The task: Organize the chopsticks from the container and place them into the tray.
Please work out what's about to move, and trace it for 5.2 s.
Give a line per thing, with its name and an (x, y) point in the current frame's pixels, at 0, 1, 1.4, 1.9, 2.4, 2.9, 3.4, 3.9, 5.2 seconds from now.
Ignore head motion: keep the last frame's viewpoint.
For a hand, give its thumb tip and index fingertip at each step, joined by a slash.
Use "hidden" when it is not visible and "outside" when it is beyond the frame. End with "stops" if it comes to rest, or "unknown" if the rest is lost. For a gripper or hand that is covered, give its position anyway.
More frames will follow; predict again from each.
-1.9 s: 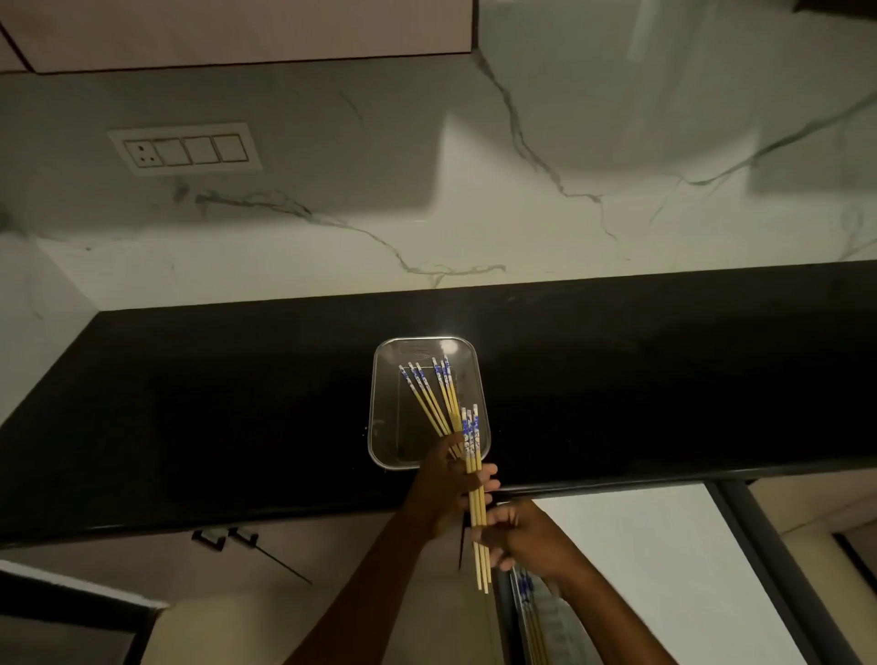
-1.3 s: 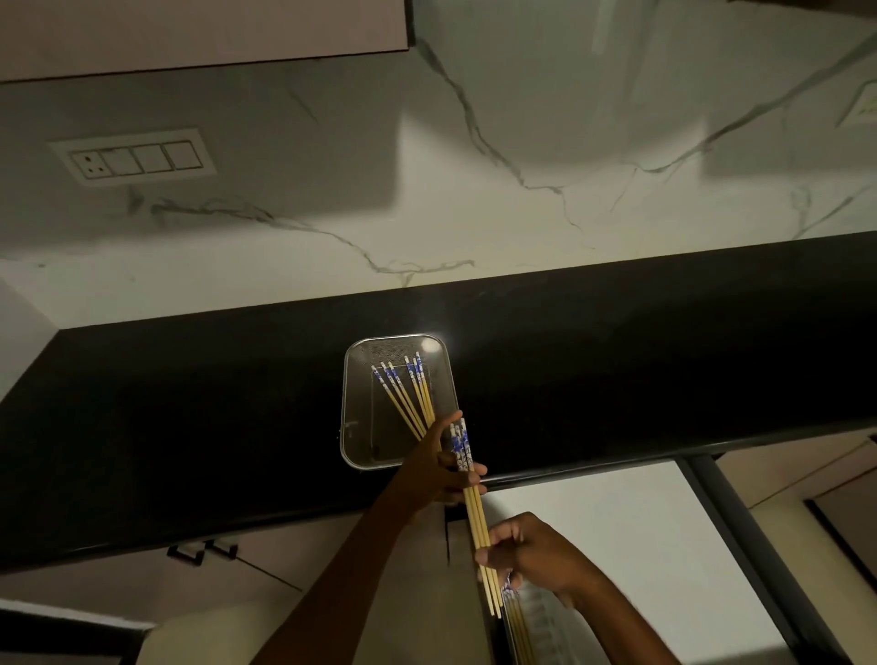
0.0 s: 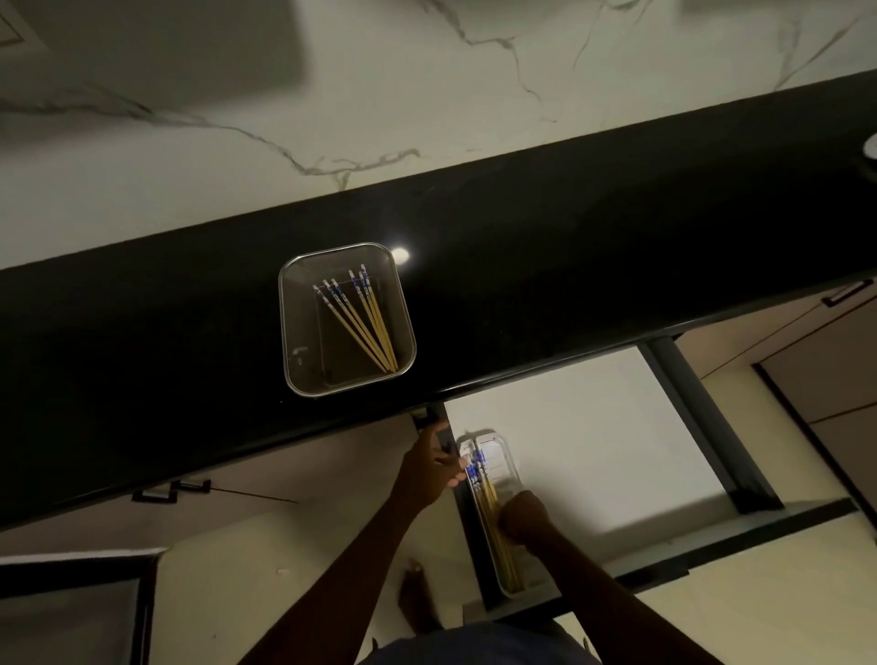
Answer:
bunch of wooden chopsticks with blue tops: (360, 326) (360, 326) (360, 326) (360, 326) (360, 326) (360, 326) (359, 317) (351, 319) (311, 354)
left hand: (464, 464)/(447, 427) (448, 459)/(441, 458) (446, 460)/(440, 463) (439, 462)/(438, 467) (421, 431)/(422, 434) (321, 369)/(326, 373) (292, 365)/(297, 370) (312, 328)/(314, 346) (289, 343)/(301, 337)
right hand: (506, 520)/(506, 521) (501, 516)/(505, 499) (501, 516)/(501, 505) (502, 527)/(506, 514) (472, 472)/(478, 471) (341, 347)/(348, 349) (347, 339)/(352, 332) (306, 358)/(318, 362) (312, 344)/(312, 362)

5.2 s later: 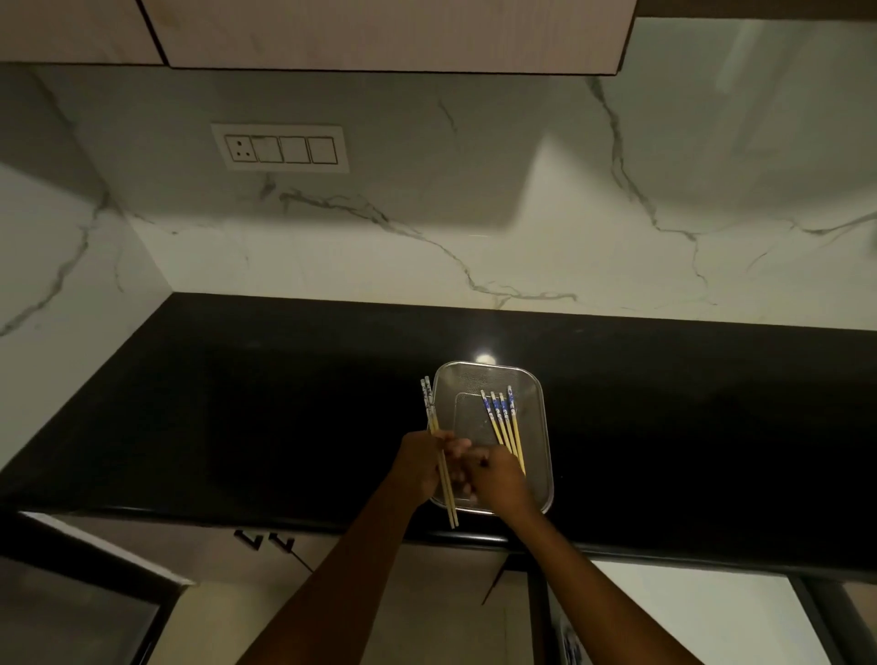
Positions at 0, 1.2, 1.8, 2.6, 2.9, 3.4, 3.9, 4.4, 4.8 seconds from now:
bunch of wooden chopsticks with blue tops: (443, 455) (441, 460) (480, 471) (443, 474) (471, 474) (513, 523) (572, 607) outside outside
left hand: (442, 443)/(455, 441) (447, 447)/(456, 447) (494, 459)/(501, 462) (451, 460)/(459, 461) (477, 459)/(485, 458) (523, 509)/(529, 500) (587, 598)/(593, 586) outside outside
right hand: (465, 453)/(459, 470) (485, 456)/(485, 469) (493, 489)/(495, 506) (488, 460)/(493, 470) (487, 497)/(496, 515) (520, 544)/(536, 578) (577, 657)/(565, 653) outside outside

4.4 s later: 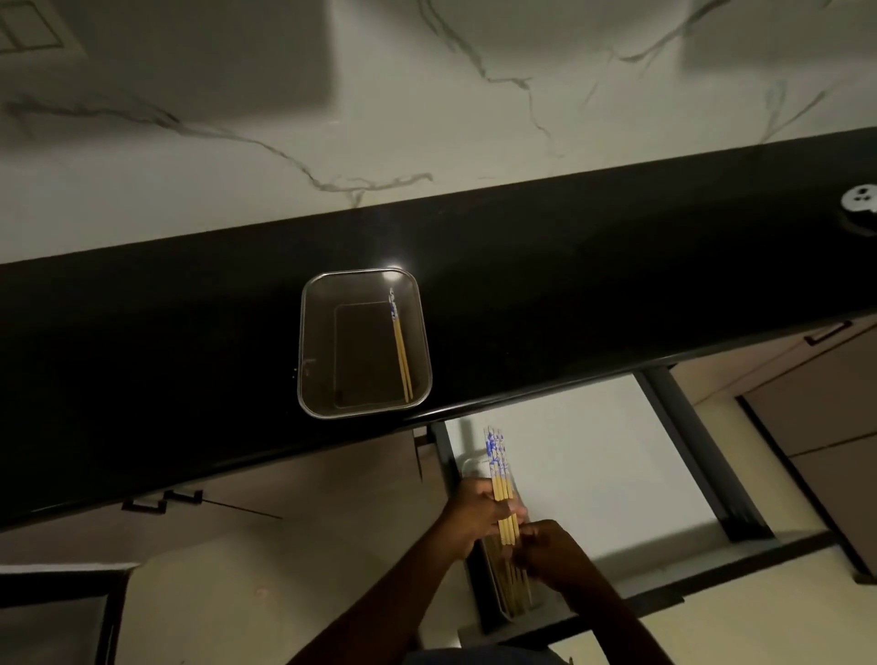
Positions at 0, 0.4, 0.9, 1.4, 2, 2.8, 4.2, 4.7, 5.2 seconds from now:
bunch of wooden chopsticks with blue tops: (506, 505) (516, 520) (498, 538) (506, 534) (499, 535) hidden hidden hidden hidden
pair of wooden chopsticks with blue tops: (401, 347) (401, 347) (401, 347) (401, 347) (401, 347) (401, 347) (385, 361) (404, 401) (447, 428)
left hand: (517, 508)/(519, 500) (502, 522)/(502, 524) (492, 540)/(504, 513) (483, 540)/(489, 521) (479, 536)/(495, 503) (487, 497)/(498, 464) (352, 347)/(348, 338) (398, 352)/(381, 302) (441, 377)/(428, 334)
right hand: (505, 556)/(505, 564) (528, 562)/(530, 564) (500, 554)/(511, 553) (500, 545)/(512, 533) (500, 543)/(500, 530) (505, 539)/(499, 508) (366, 380)/(366, 396) (387, 429)/(395, 448) (435, 436)/(438, 449)

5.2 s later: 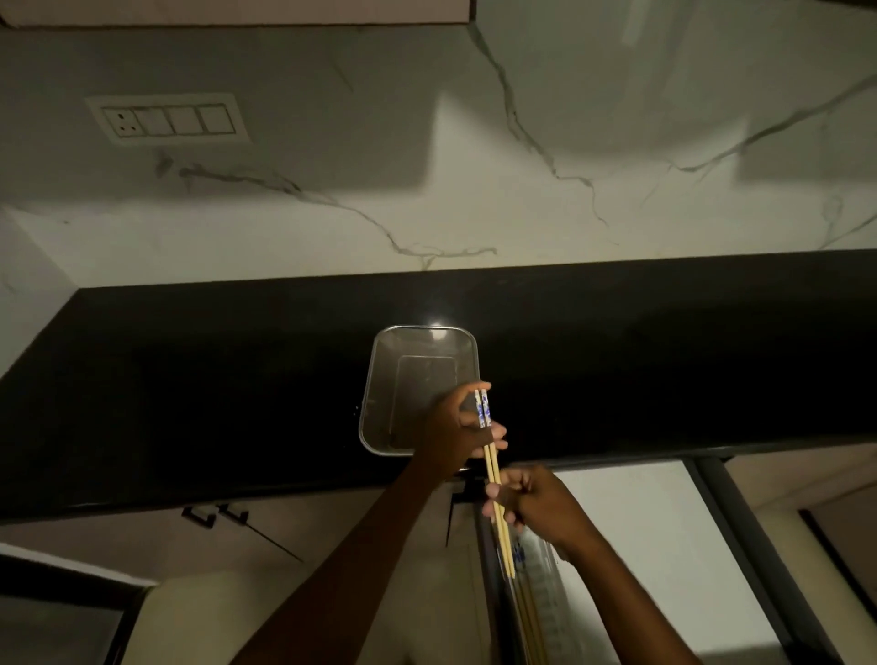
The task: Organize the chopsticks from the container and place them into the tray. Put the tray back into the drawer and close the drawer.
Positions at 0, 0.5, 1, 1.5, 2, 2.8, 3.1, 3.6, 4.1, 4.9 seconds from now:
pair of wooden chopsticks with blue tops: (496, 484) (545, 581) (534, 608) hidden hidden hidden hidden hidden hidden hidden
narrow clear plastic tray: (539, 610) (539, 610) (539, 610) (539, 610) (539, 610) (539, 610) (539, 610) (539, 610) (546, 609) (571, 543)
left hand: (500, 430)/(490, 389) (504, 476)/(493, 440) (494, 504)/(490, 471) (499, 512)/(495, 487) (502, 517)/(497, 494) (500, 520)/(498, 500) (502, 517)/(499, 501) (513, 589)/(513, 555) (512, 657)/(515, 611) outside
right hand: (489, 487)/(490, 501) (556, 596)/(554, 613) (539, 611)/(541, 589) (552, 588)/(545, 603) (541, 600)/(540, 567) (538, 617)/(536, 586) (548, 609)/(543, 582) (540, 615)/(534, 582) (581, 627)/(573, 600) outside

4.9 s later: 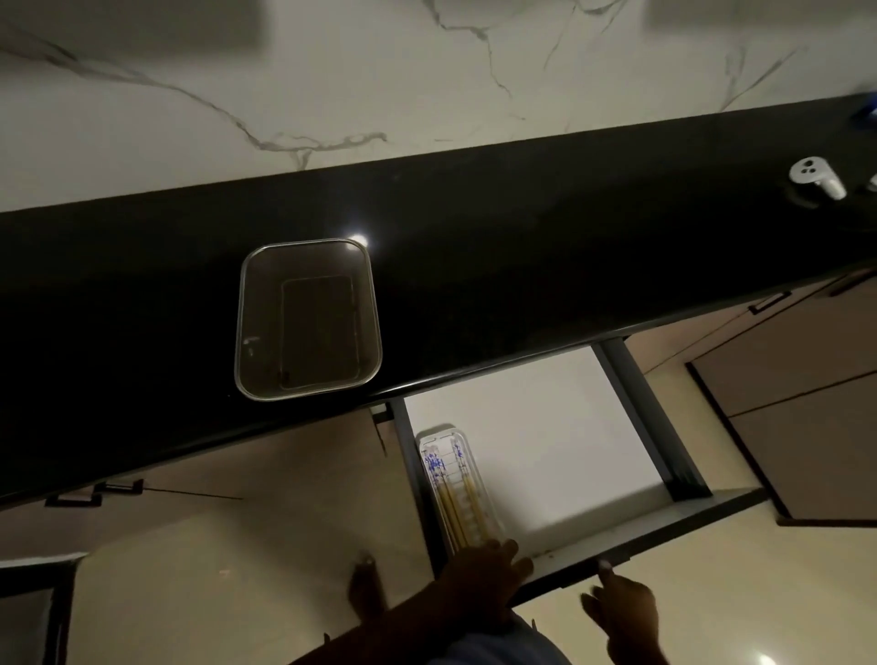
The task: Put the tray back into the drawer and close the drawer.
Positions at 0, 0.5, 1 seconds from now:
dark drawer with white bottom: (551, 461) (541, 436) (519, 400)
right hand: (598, 571)/(598, 585) (550, 515)/(549, 517) (519, 439)/(520, 437)

